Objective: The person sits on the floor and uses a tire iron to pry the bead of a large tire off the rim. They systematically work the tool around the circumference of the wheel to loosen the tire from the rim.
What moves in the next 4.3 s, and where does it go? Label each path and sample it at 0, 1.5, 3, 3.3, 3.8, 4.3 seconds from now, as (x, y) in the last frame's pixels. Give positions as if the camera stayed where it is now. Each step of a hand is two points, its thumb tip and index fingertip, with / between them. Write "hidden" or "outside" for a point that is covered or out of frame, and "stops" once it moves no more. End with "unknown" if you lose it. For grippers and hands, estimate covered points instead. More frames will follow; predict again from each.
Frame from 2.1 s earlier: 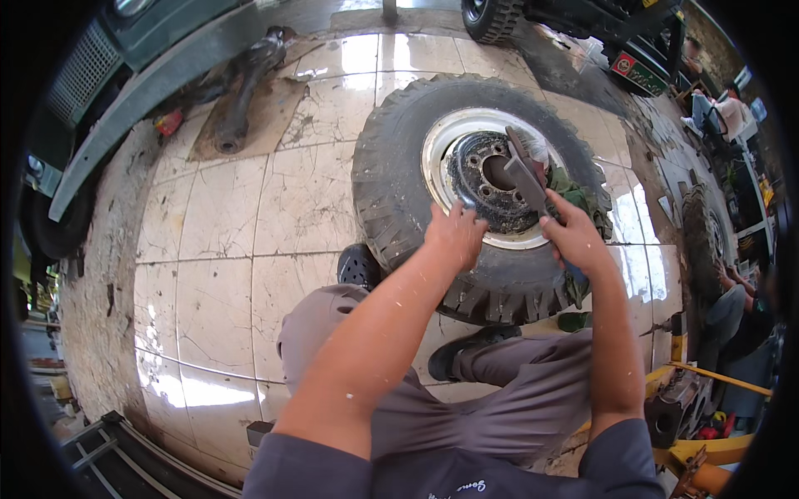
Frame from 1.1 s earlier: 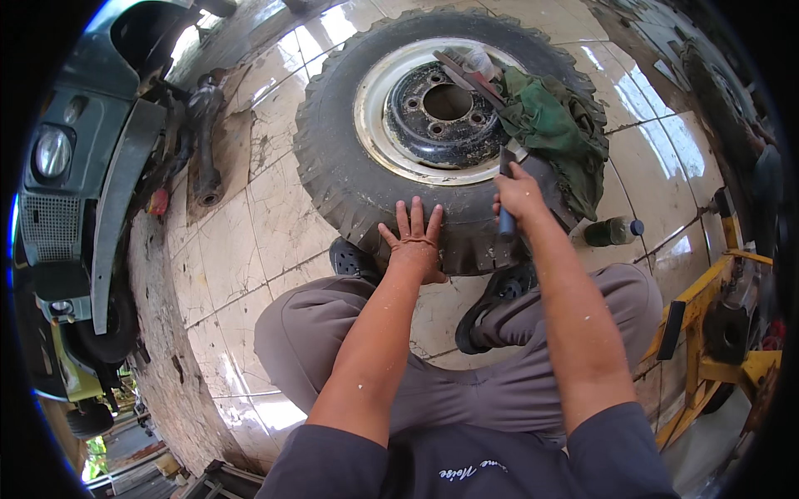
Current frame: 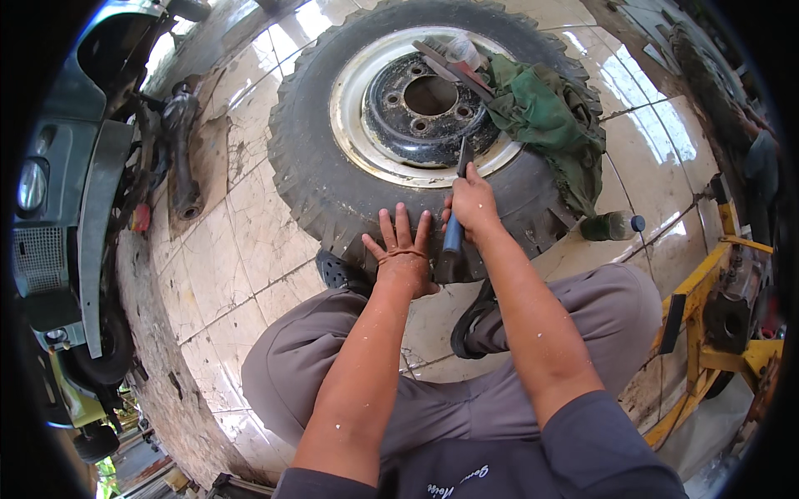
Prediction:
blue-handled metal scraper: (458, 197) (497, 156) (427, 153) (426, 152) (433, 150) (429, 84)
left hand: (435, 294)/(421, 214) (446, 257)/(429, 200) (379, 237)/(342, 233) stops
right hand: (458, 183)/(470, 166) (475, 151)/(481, 130) (415, 141)/(412, 135) (412, 138)/(409, 129) (420, 138)/(421, 129) (430, 79)/(416, 78)

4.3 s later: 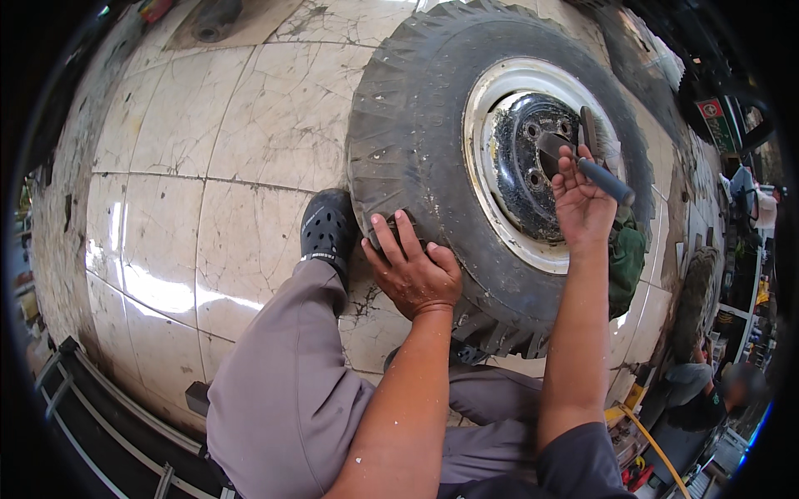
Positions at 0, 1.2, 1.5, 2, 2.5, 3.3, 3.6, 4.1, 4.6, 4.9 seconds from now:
blue-handled metal scraper: (584, 166) (575, 173) (571, 174) (567, 174) (571, 166) (572, 163) (580, 164) (577, 159) (574, 171) (576, 172)
right hand: (593, 167)/(578, 147) (560, 159)/(562, 139) (557, 162)/(555, 148) (554, 166)/(550, 151) (556, 159)/(553, 147) (556, 157)/(553, 145) (559, 153)/(555, 143) (556, 152)/(552, 143) (556, 166)/(550, 154) (559, 166)/(553, 154)

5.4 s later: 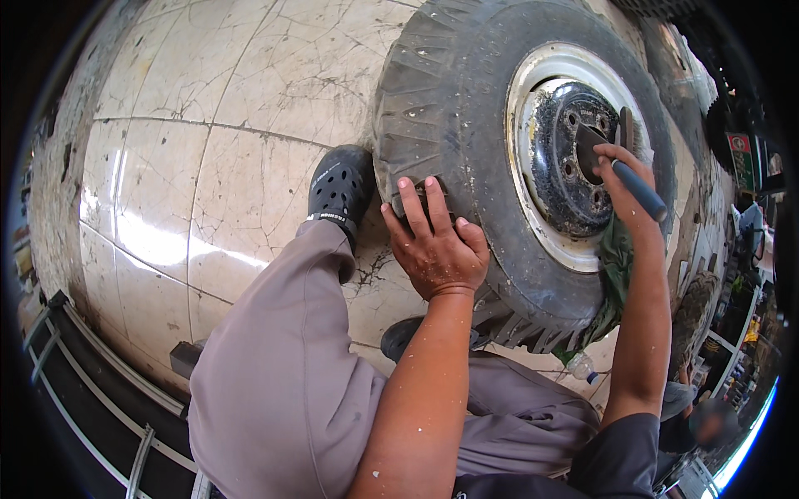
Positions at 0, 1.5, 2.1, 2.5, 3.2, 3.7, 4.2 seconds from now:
blue-handled metal scraper: (619, 170) (620, 164) (623, 160) (620, 152) (610, 162) (615, 177) (599, 202)
right hand: (603, 158)/(597, 147) (602, 153)/(597, 142) (605, 143)/(601, 133) (600, 143)/(595, 133) (596, 153)/(591, 141) (600, 167)/(593, 155) (593, 197)/(586, 179)

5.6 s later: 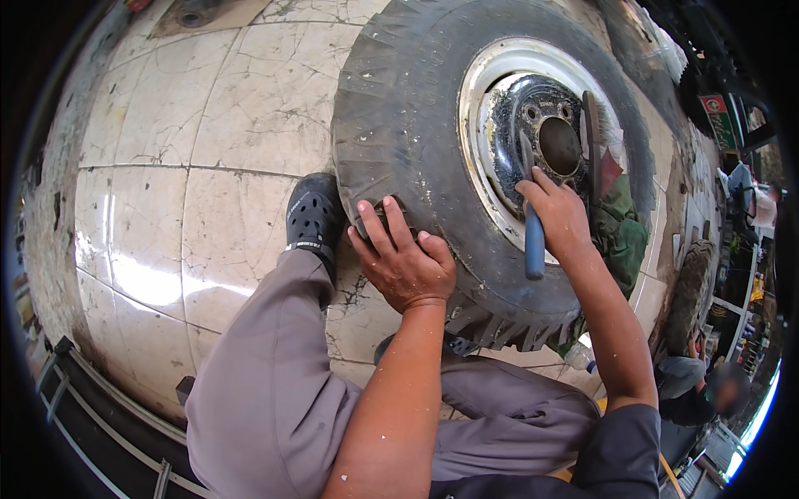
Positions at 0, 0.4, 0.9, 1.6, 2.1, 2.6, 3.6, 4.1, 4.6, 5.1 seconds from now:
blue-handled metal scraper: (531, 203) (537, 204) (543, 206) (535, 211) (545, 211) (528, 194) (554, 142) (562, 148) (586, 141) (591, 117)
right hand: (536, 201)/(524, 185) (538, 203)/(527, 189) (546, 206)/(537, 193) (541, 208)/(529, 196) (544, 211)/(533, 196) (533, 188)/(523, 176) (539, 131)/(534, 121) (545, 136)/(539, 124) (565, 130)/(560, 119) (577, 110)/(568, 105)

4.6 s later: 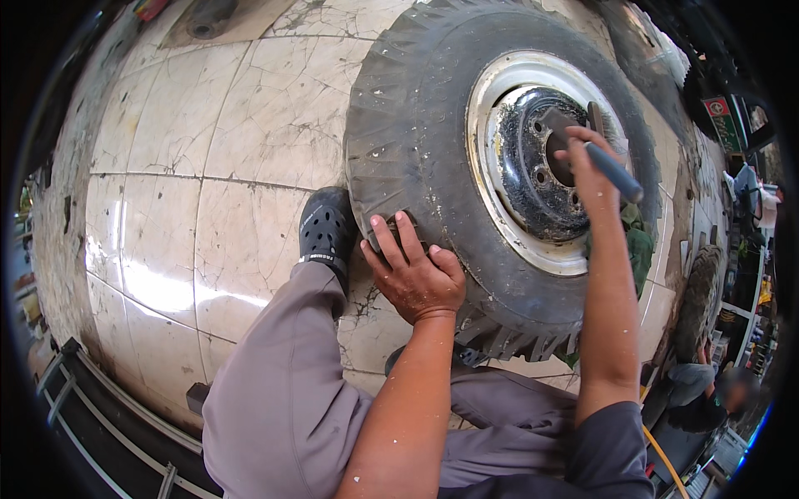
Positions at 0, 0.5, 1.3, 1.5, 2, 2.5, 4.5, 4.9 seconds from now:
blue-handled metal scraper: (591, 152) (595, 128) (590, 133) (593, 137) (598, 139) (596, 154) (555, 254) (555, 261)
left hand: (430, 249)/(394, 214) (427, 247)/(393, 212) (425, 246)/(391, 211) (425, 246)/(391, 211) (424, 247)/(391, 212) (419, 247)/(385, 214) (396, 237)/(369, 207) (392, 237)/(366, 206)
right hand: (570, 142)/(565, 131) (581, 122)/(573, 117) (576, 127)/(569, 124) (578, 129)/(570, 127) (580, 130)/(572, 125) (582, 141)/(572, 136) (548, 253)/(556, 236) (549, 261)/(555, 244)

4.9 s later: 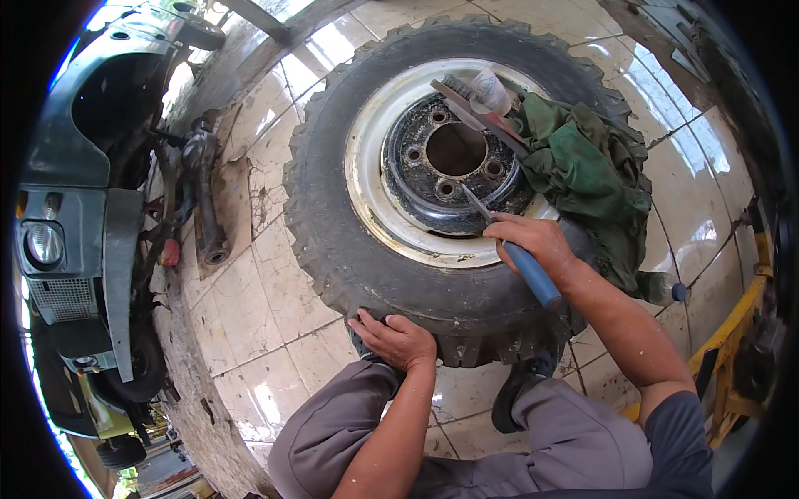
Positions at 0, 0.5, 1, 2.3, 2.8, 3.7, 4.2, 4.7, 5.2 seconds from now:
blue-handled metal scraper: (507, 243) (524, 244) (533, 242) (514, 254) (506, 252) (518, 254) (431, 242) (425, 228) (422, 231)
left hand: (388, 318)/(358, 311) (392, 314)/(361, 309) (399, 312)/(364, 307) (398, 313)/(363, 308) (391, 317)/(361, 311) (424, 290)/(383, 287) (489, 330)/(409, 284) unknown
right hand: (503, 248)/(491, 232) (519, 247)/(506, 233) (527, 239)/(514, 230) (504, 252)/(490, 239) (495, 260)/(486, 243) (538, 273)/(540, 249) (463, 269)/(436, 230) (445, 249)/(422, 214) (443, 248)/(419, 214)

